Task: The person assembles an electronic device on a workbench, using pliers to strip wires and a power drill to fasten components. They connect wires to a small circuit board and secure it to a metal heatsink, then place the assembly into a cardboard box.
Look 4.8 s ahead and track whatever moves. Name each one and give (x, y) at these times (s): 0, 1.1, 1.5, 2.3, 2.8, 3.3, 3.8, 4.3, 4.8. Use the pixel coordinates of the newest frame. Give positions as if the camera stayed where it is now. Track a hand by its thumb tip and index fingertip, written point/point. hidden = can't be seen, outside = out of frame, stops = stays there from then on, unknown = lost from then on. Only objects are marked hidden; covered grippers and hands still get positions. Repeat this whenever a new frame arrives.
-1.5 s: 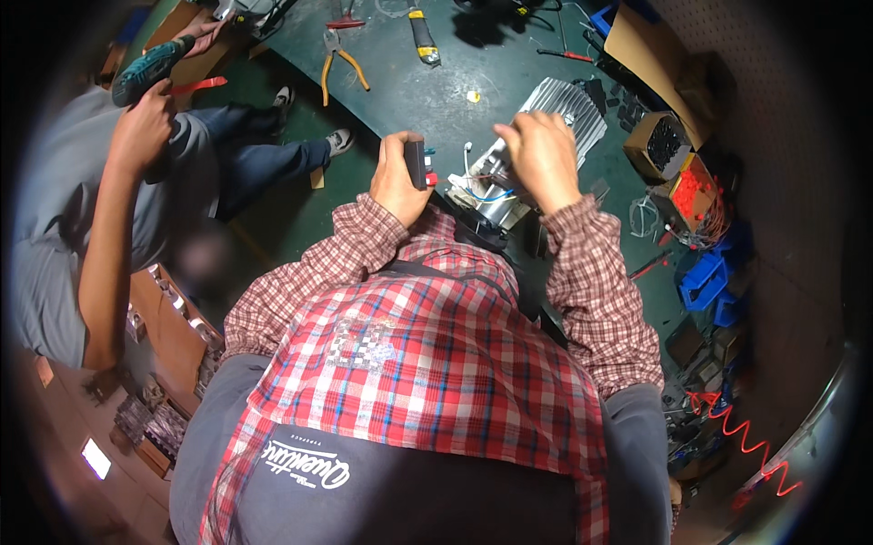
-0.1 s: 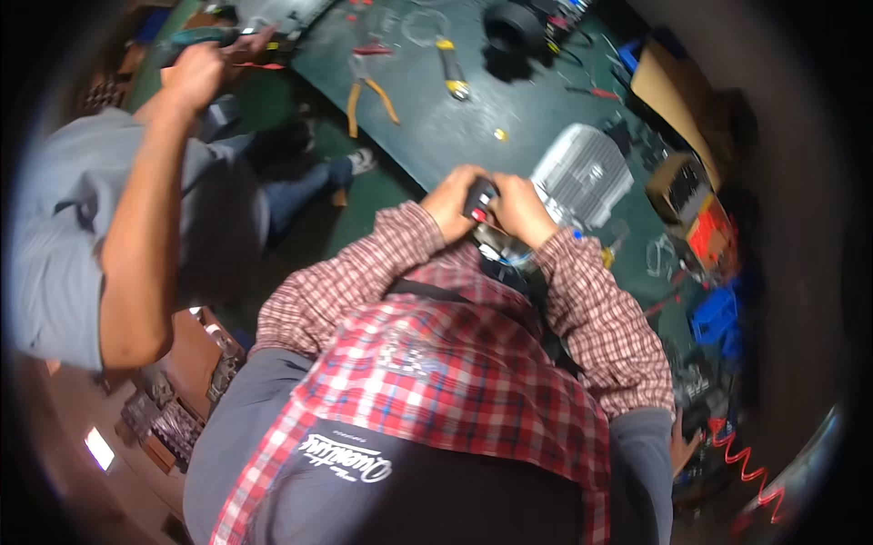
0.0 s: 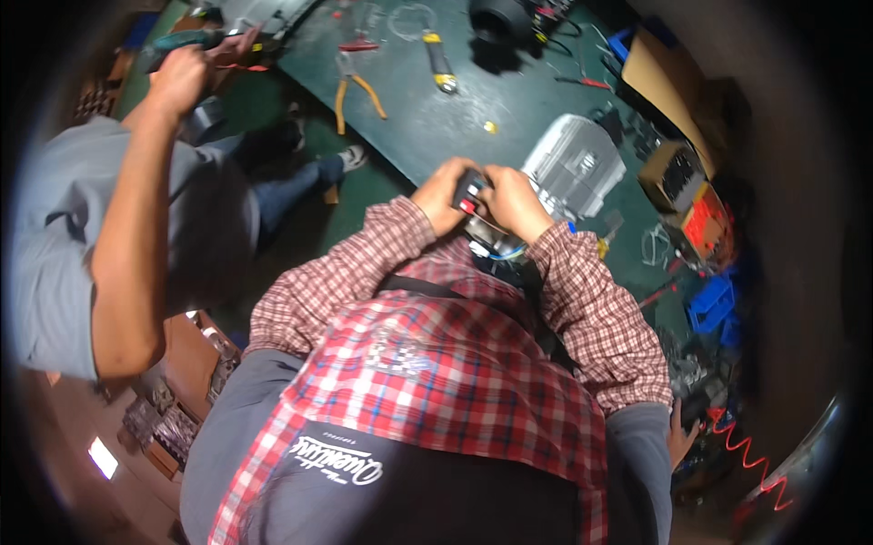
left hand: (477, 212)/(479, 180) (477, 213)/(483, 181) (473, 216)/(480, 199) (480, 157)/(486, 185) (482, 166)/(486, 197) (482, 164)/(489, 190) (483, 164)/(487, 194) (493, 170)/(488, 198) (494, 177)/(478, 196)
right hand: (483, 199)/(484, 195) (489, 201)/(490, 200) (490, 266)/(489, 250) (479, 216)/(488, 217) (479, 224)/(483, 218) (480, 223)/(488, 221) (477, 225)/(485, 223) (473, 228)/(487, 227) (426, 259)/(444, 248)

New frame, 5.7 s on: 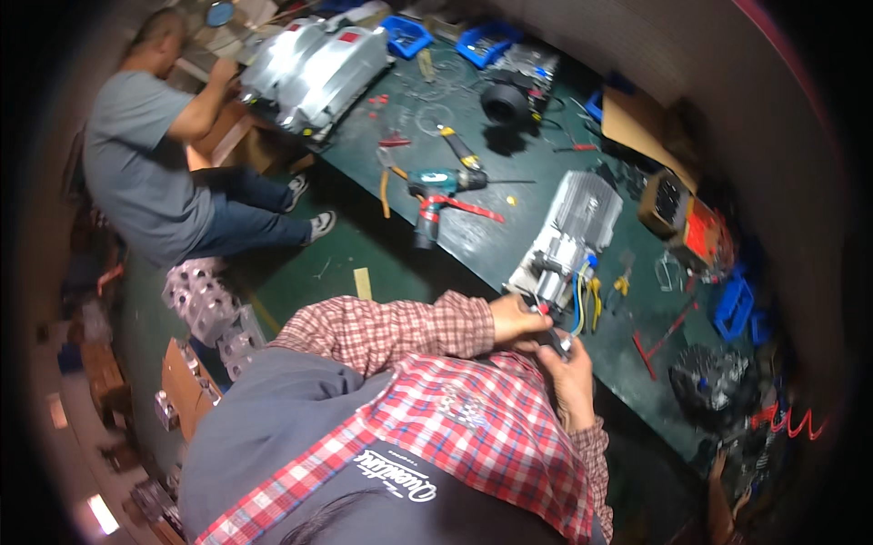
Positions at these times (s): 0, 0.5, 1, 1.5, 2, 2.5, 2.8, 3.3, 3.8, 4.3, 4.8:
black circuit board module: (550, 330) (551, 325) (545, 324) (543, 283) (541, 284) (544, 284) (539, 284) (541, 288) (540, 294) (529, 298) (547, 317)
left hand: (550, 311)/(540, 335) (553, 310)/(569, 275) (549, 290)/(559, 279) (515, 280)/(515, 264) (529, 270)/(512, 271) (548, 275)/(522, 284) (543, 279)/(523, 278) (557, 271)/(543, 279) (566, 288)/(527, 283) (542, 292)/(521, 275) (429, 243)/(404, 229)
right hand: (542, 349)/(551, 338) (555, 336)/(568, 311) (571, 315)/(559, 318) (562, 277)/(553, 298) (562, 275)/(559, 302) (560, 274)/(558, 306) (552, 277)/(557, 294) (556, 277)/(555, 295) (556, 282)/(548, 299) (548, 287)/(547, 298) (473, 280)/(479, 280)

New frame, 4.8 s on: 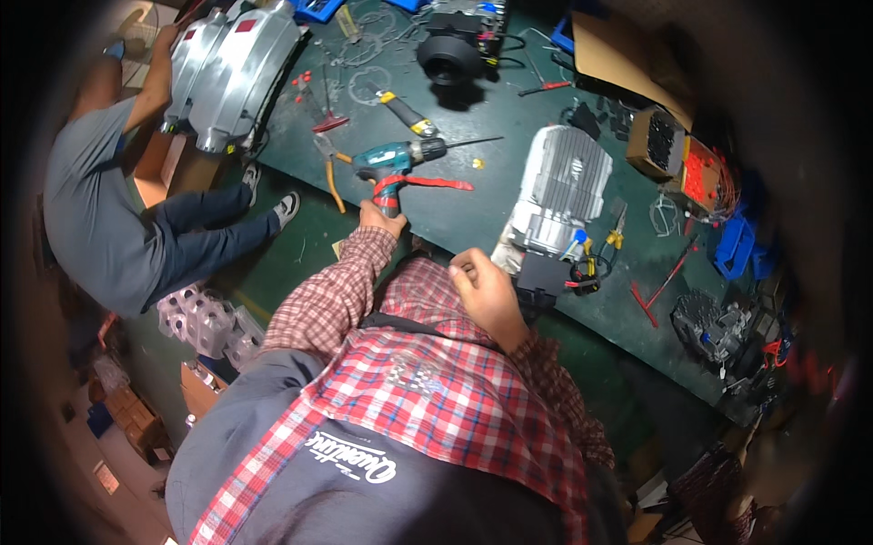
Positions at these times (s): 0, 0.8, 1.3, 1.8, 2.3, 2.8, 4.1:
teal cordless drill: (389, 161) (744, 457) (700, 445) (722, 437) (732, 475) (709, 486) (715, 401)
left hand: (401, 217)/(372, 206) (589, 298)/(585, 275) (645, 170)/(648, 163) (664, 137)/(662, 121) (645, 251)/(628, 233) (474, 273)/(494, 261) (556, 297)/(572, 278)
right hand: (456, 271)/(462, 268) (695, 443)/(718, 392) (650, 445)/(657, 431) (667, 436)/(677, 420) (668, 465)/(685, 436) (637, 467)/(644, 442) (684, 417)/(684, 406)

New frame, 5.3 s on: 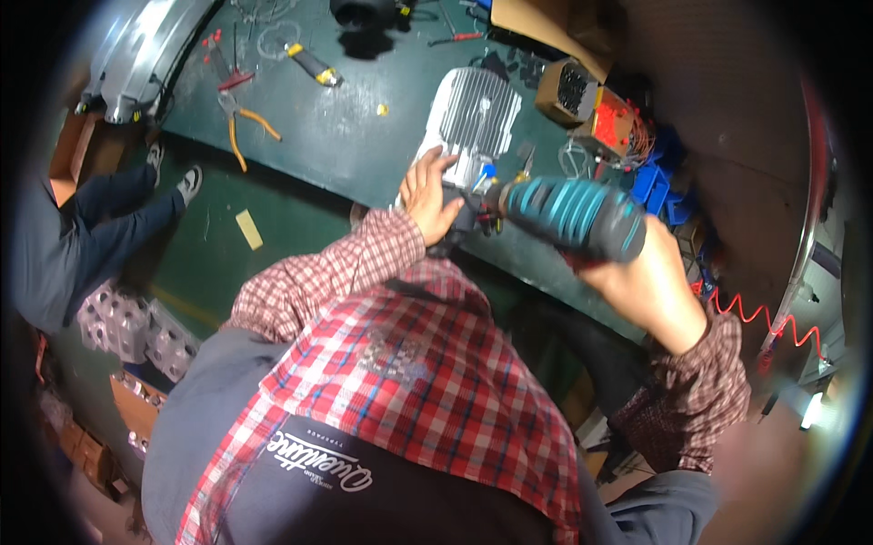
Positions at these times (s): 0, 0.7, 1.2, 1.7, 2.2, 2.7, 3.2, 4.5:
black circuit board module: (460, 211) (410, 203) (390, 210) (294, 219) (274, 173) (311, 172) (350, 173) (350, 173)
finned aluminum heatsink assembly: (468, 136) (428, 134) (415, 129) (323, 109) (280, 107) (304, 66) (338, 94) (338, 94)
teal cordless drill: (570, 215) (527, 226) (553, 229) stops
white support block with cutout: (501, 132) (501, 132) (501, 132) (501, 132) (501, 132) (501, 132) (513, 189) (494, 188)
finned aluminum heatsink assembly: (661, 274) (661, 274) (661, 274) (661, 274) (661, 274) (661, 274) (661, 274) (632, 283)
left hand: (454, 200)/(448, 154) (413, 134)/(384, 124) (346, 117)/(373, 123) (245, 118)/(278, 109) (282, 114)/(267, 105) (326, 101)/(279, 51) (285, 93)/(251, 64) (609, 276)/(608, 253)
right hand: (587, 258)/(585, 213) (529, 240)/(522, 213) (471, 197)/(467, 192) (447, 171)/(458, 161) (395, 174)/(411, 170) (376, 171)/(401, 165) (501, 271)/(505, 253) (649, 291)/(638, 275)

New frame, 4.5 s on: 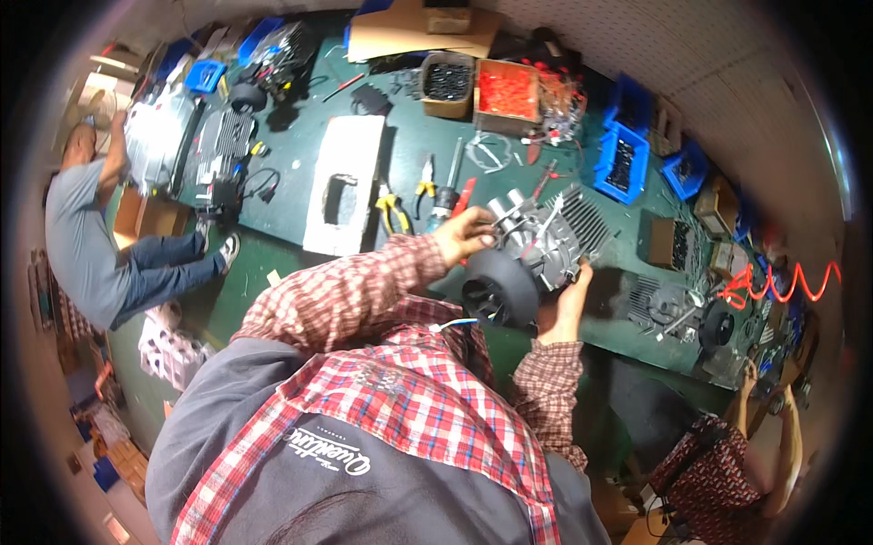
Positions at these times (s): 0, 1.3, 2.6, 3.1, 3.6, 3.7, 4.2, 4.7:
finned aluminum heatsink assembly: (539, 248) (383, 195) (361, 196) stops
left hand: (491, 245)/(492, 218) (309, 198)/(332, 207) (357, 194)/(319, 150) (357, 200)/(321, 155) (236, 124)/(234, 128) (216, 105)/(213, 114) (245, 102)/(239, 104) (238, 145)/(242, 142)
right hand: (578, 256)/(561, 241) (409, 235)/(421, 239) (561, 230)/(579, 228) (621, 173)/(630, 176) (640, 200)/(648, 203) (629, 239)/(635, 243) (526, 386)/(533, 383) (266, 170)/(268, 131)

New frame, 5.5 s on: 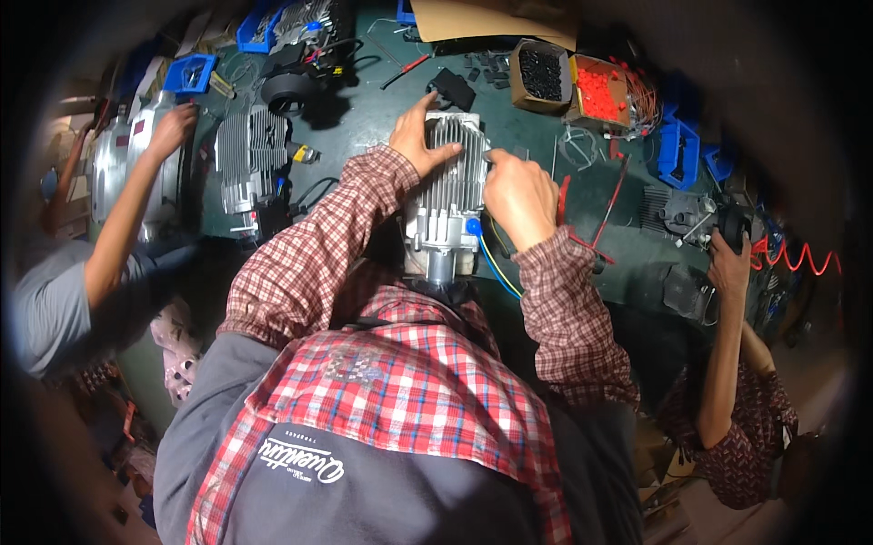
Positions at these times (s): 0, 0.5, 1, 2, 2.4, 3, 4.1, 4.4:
finned aluminum heatsink assembly: (450, 193) (442, 199) (448, 198) (453, 200) (397, 203) stops
left hand: (455, 150)/(431, 95) (446, 145)/(432, 98) (444, 148)/(433, 102) (470, 143)/(460, 107) (309, 88)/(330, 84) (246, 60)/(238, 63) (210, 78)/(220, 55) (298, 60)/(352, 35)
right hand: (500, 171)/(492, 161) (488, 160)/(490, 164) (480, 147)/(486, 144) (519, 104)/(523, 111) (351, 174)/(353, 122) unknown

